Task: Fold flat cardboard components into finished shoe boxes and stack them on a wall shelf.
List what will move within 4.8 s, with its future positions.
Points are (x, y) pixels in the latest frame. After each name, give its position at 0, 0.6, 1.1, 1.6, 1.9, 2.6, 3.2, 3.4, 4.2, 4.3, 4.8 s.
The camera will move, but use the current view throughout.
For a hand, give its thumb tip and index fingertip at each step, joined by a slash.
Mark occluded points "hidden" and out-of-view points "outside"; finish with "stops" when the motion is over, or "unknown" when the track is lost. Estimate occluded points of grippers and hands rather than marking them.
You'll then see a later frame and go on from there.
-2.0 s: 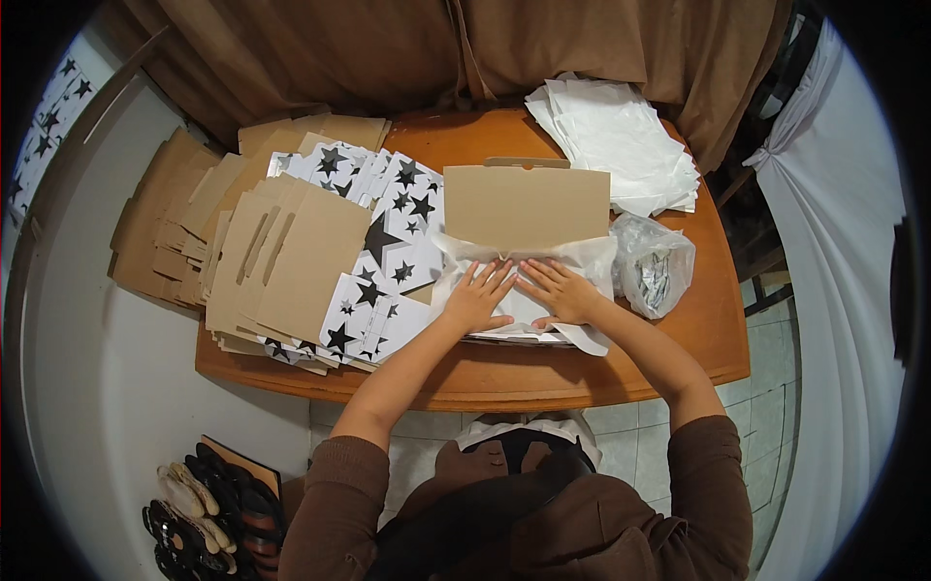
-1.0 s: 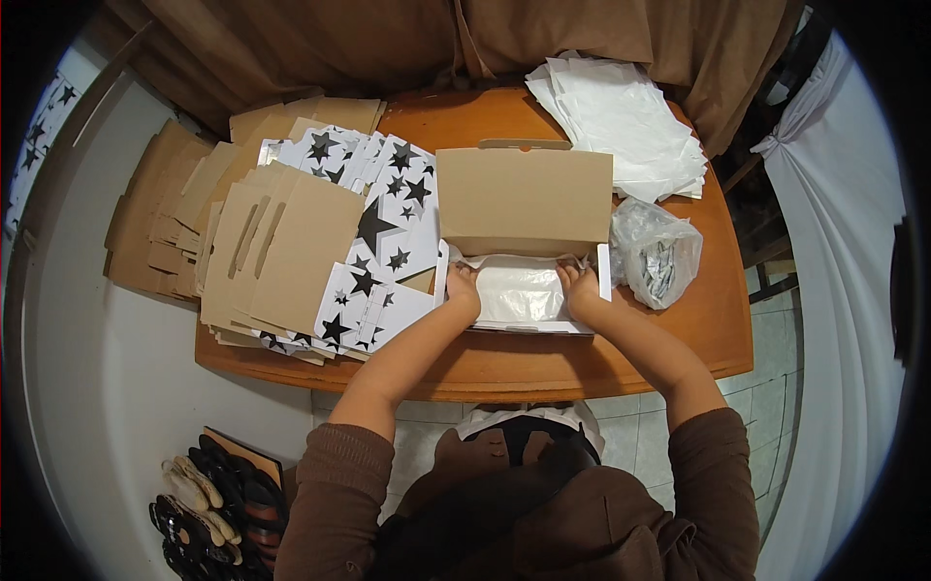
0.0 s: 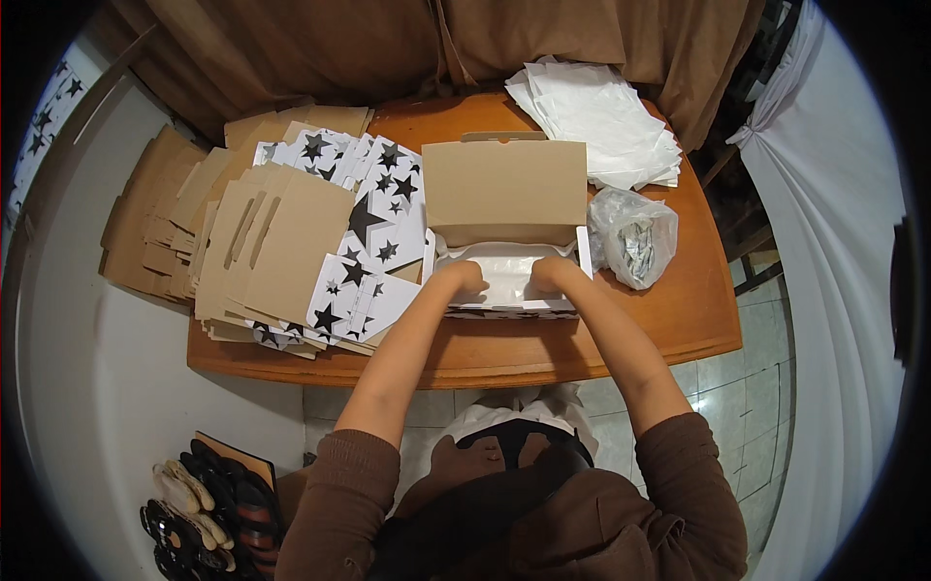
small silica gel packet: hidden hidden hidden (609, 249) (592, 257) (468, 285) stops
left hand: (484, 288)/(478, 276) (591, 280)/(592, 273) (617, 273)/(614, 261) (624, 270)/(614, 248) (599, 262)/(589, 260) (444, 291)/(444, 284) (435, 298)/(438, 277) (432, 296)/(428, 270) (442, 316)/(443, 307) (444, 322)/(443, 311) (445, 325)/(444, 318)
right hand: (536, 284)/(539, 280) (611, 261)/(597, 251) (620, 250)/(606, 233) (627, 249)/(626, 245) (606, 255)/(602, 251) (495, 257)/(495, 241) (450, 306)/(452, 309) (445, 315)/(447, 315) (460, 309)/(461, 308) (473, 306)/(473, 303) (517, 330)/(516, 322)

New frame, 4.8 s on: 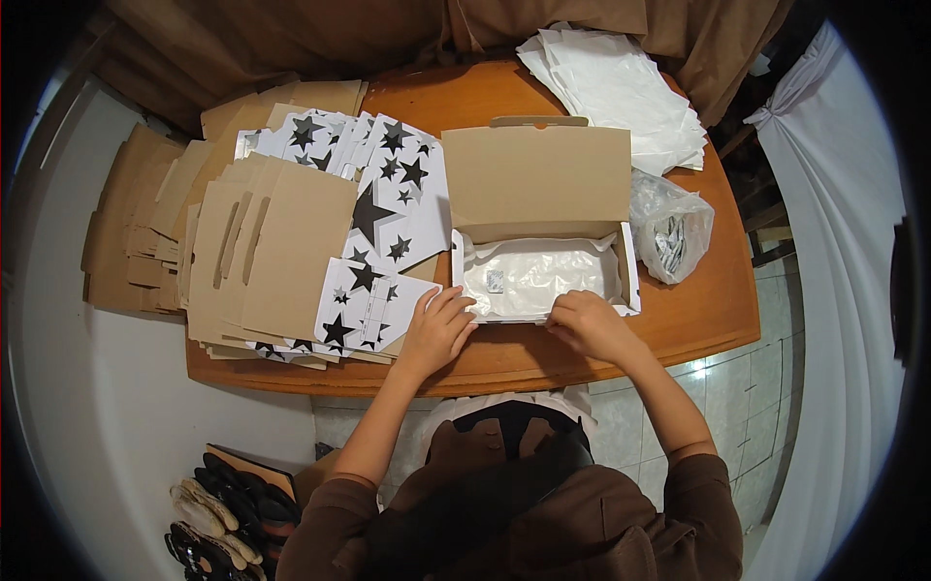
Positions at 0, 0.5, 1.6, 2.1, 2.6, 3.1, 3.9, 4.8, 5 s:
star-patterned cardboard shoe box: (541, 240) (542, 238) (547, 240) (550, 242) (550, 271) stops
left hand: (474, 327)/(472, 319) (520, 328)/(522, 305) (512, 156)/(508, 119) (490, 169)/(496, 147) (496, 287)/(516, 272) (502, 303)/(522, 283) (506, 319)/(516, 302) (504, 333)/(507, 320) (509, 330)/(508, 318)
right hand: (554, 333)/(553, 324) (558, 351)/(548, 335) (580, 142)/(569, 117) (599, 172)/(593, 149) (601, 301)/(589, 270) (590, 305)/(575, 284) (587, 317)/(575, 293) (588, 321)/(592, 310) (588, 322)/(592, 310)

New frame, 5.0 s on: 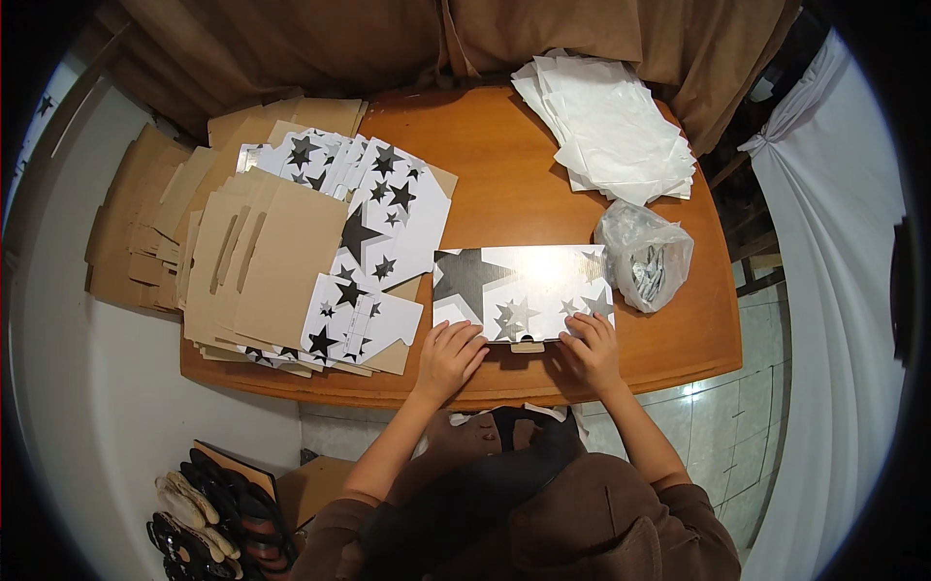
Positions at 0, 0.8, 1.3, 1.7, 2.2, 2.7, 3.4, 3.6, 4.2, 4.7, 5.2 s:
star-patterned cardboard shoe box: (522, 293) (522, 293) (522, 294) (522, 293) (524, 293) (522, 292) (524, 292) (521, 292) (524, 280) (538, 273) (556, 293)
left hand: (483, 351)/(482, 340) (514, 355)/(512, 350) (513, 354)/(512, 349) (505, 356)/(514, 353) (506, 354)/(514, 354) (507, 349)/(514, 348) (519, 344)/(523, 321) (529, 344)/(524, 313) (514, 324)/(513, 297) (488, 347)/(486, 305) (540, 377)/(496, 318)
right hand: (561, 347)/(565, 336) (538, 363)/(542, 352) (543, 360)/(537, 352) (543, 359)/(536, 354) (536, 364)/(535, 353) (541, 355)/(534, 347) (541, 346)/(540, 340) (545, 319)/(545, 304) (573, 267)/(581, 257) (580, 319)/(583, 298) (599, 327)/(605, 276)

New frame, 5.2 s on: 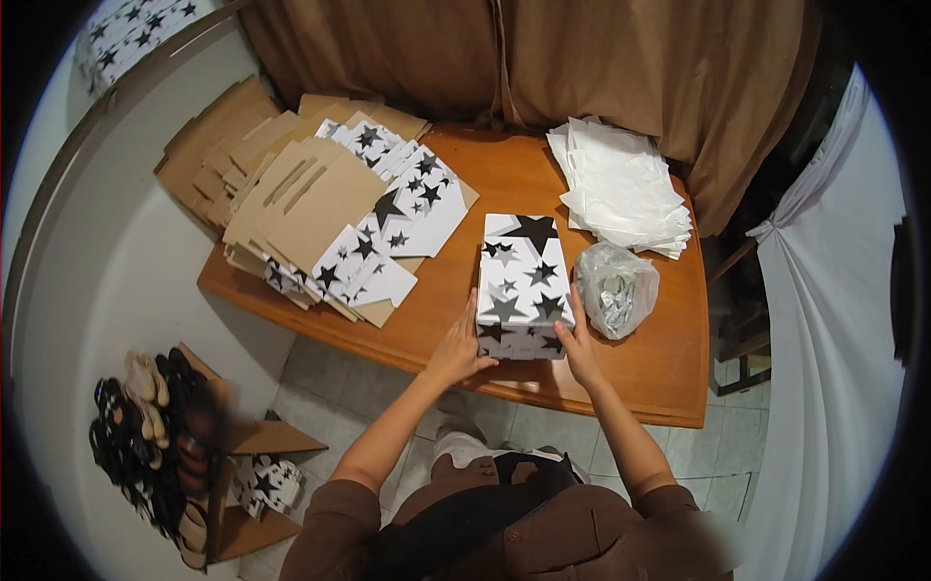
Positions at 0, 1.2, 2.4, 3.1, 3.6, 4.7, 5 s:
star-patterned cardboard shoe box: (524, 285) (391, 155) (66, 109) (82, 111) (83, 103) stops
left hand: (496, 367)/(471, 295) (389, 249)/(419, 178) unknown
right hand: (554, 323)/(572, 288) (441, 225)/(402, 161) unknown

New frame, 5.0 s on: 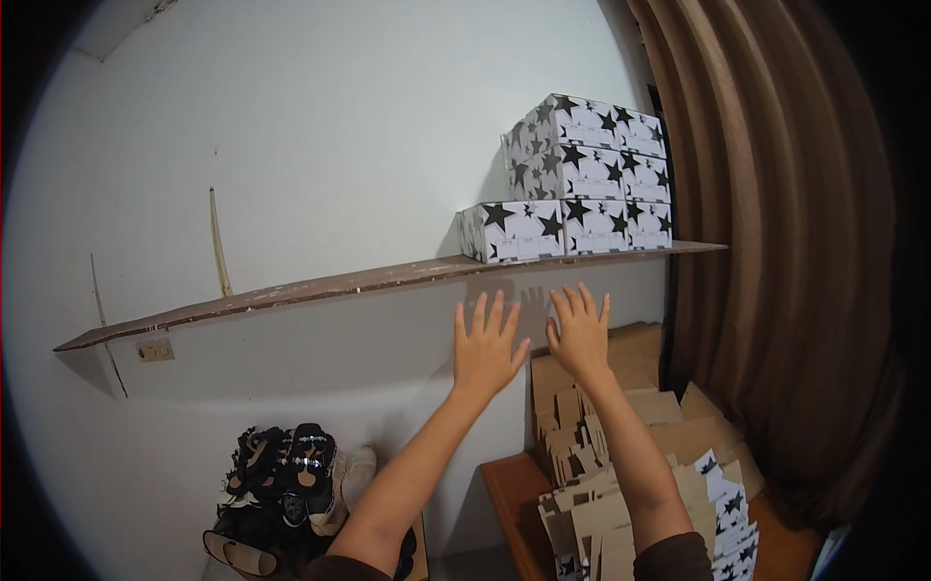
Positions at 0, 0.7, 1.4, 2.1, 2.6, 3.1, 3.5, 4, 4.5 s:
star-patterned cardboard shoe box: (695, 526) (695, 526) (695, 526) (699, 576) outside hidden hidden hidden hidden
left hand: (528, 339)/(515, 303) outside/(599, 572) outside outside/(678, 570) outside outside outside unknown
right hand: (551, 320)/(557, 291) outside/(619, 577) outside outside outside unknown

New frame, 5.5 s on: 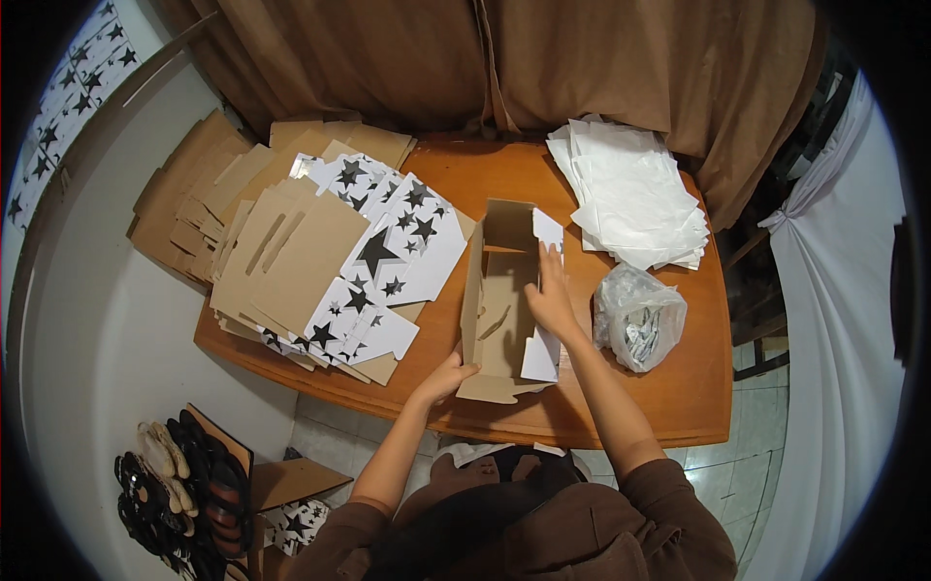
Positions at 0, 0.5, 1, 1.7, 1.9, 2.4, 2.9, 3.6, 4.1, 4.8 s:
star-patterned cardboard shoe box: (511, 305) (516, 306) (504, 300) (506, 307) (505, 303) (508, 297) (492, 305) (498, 305) (491, 304) (486, 295)
left hand: (482, 365)/(477, 344) (497, 336)/(526, 313) (485, 328)/(486, 288) (484, 275)/(491, 220) (485, 287)/(497, 233) (485, 301)/(500, 249) (465, 304)/(474, 256) (470, 321)/(482, 283) (460, 340)/(483, 310) (482, 386)/(490, 381)

